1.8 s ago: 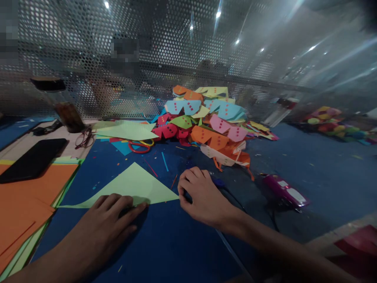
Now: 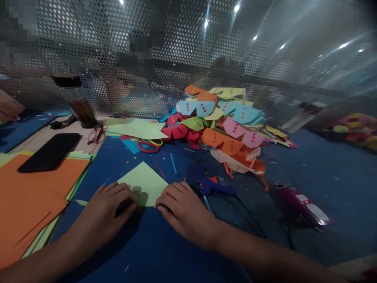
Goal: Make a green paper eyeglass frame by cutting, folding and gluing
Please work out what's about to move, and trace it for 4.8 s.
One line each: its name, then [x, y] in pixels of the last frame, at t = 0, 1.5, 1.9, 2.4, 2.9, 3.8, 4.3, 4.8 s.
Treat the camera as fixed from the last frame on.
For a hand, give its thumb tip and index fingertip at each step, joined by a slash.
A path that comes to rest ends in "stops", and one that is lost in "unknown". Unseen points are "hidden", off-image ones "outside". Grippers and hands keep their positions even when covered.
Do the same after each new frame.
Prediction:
left hand: [136, 202]/[132, 209] [135, 200]/[132, 206] [130, 201]/[129, 208] [125, 202]/[124, 207] [118, 202]/[117, 206] [111, 202]/[109, 206] [106, 203]/[103, 207] [104, 202]/[100, 208]

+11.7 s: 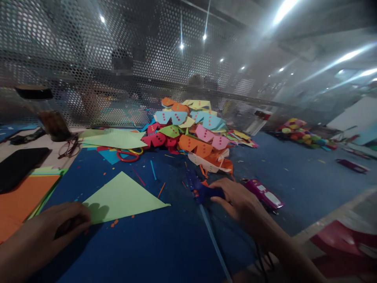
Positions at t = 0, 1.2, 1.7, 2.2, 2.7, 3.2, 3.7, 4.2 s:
blue hot glue gun: [201, 191] [217, 178] [218, 182] [201, 183] [198, 183] [198, 181] [197, 182] [179, 182]
right hand: [212, 195]/[209, 189] [220, 191]/[210, 186] [217, 194]/[209, 190] [212, 188]/[207, 182] [207, 184]/[203, 178] [207, 182]/[202, 176] [207, 182]/[202, 177] [181, 199]/[178, 197]

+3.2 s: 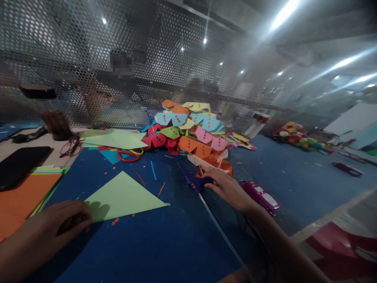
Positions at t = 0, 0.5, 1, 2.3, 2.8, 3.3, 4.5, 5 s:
blue hot glue gun: [197, 182] [196, 182] [180, 182] stops
left hand: [90, 216]/[85, 224] [90, 217]/[86, 225] [90, 216]/[87, 224] [92, 212]/[86, 220] [90, 210]/[89, 219] [94, 216]/[89, 222] [94, 211]/[89, 221] [96, 219]/[99, 218]
right hand: [205, 183]/[201, 177] [206, 183]/[201, 177] [181, 198]/[178, 196] [116, 209]/[114, 209] [137, 205]/[131, 207] [143, 212]/[140, 210] [134, 213]/[135, 207] [137, 209]/[137, 208]

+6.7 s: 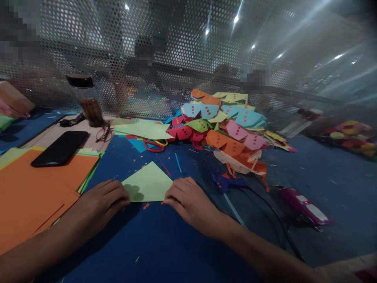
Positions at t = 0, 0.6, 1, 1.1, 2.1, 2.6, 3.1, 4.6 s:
left hand: [130, 199]/[127, 204] [127, 198]/[123, 204] [125, 196]/[119, 203] [124, 196]/[117, 203] [107, 195]/[102, 201] [107, 195]/[100, 201] [105, 195]/[98, 201] [132, 195]/[120, 203]

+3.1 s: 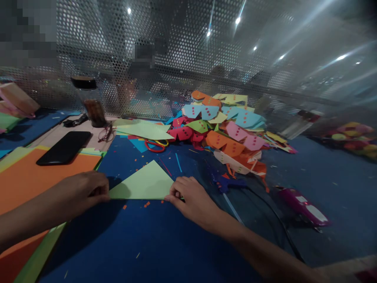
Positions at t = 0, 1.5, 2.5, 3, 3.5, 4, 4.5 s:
left hand: [107, 193]/[100, 199] [133, 193]/[122, 201] [143, 194]/[136, 201] [143, 195]/[135, 201] [143, 195]/[135, 200] [143, 195]/[135, 200] [139, 194]/[130, 198]

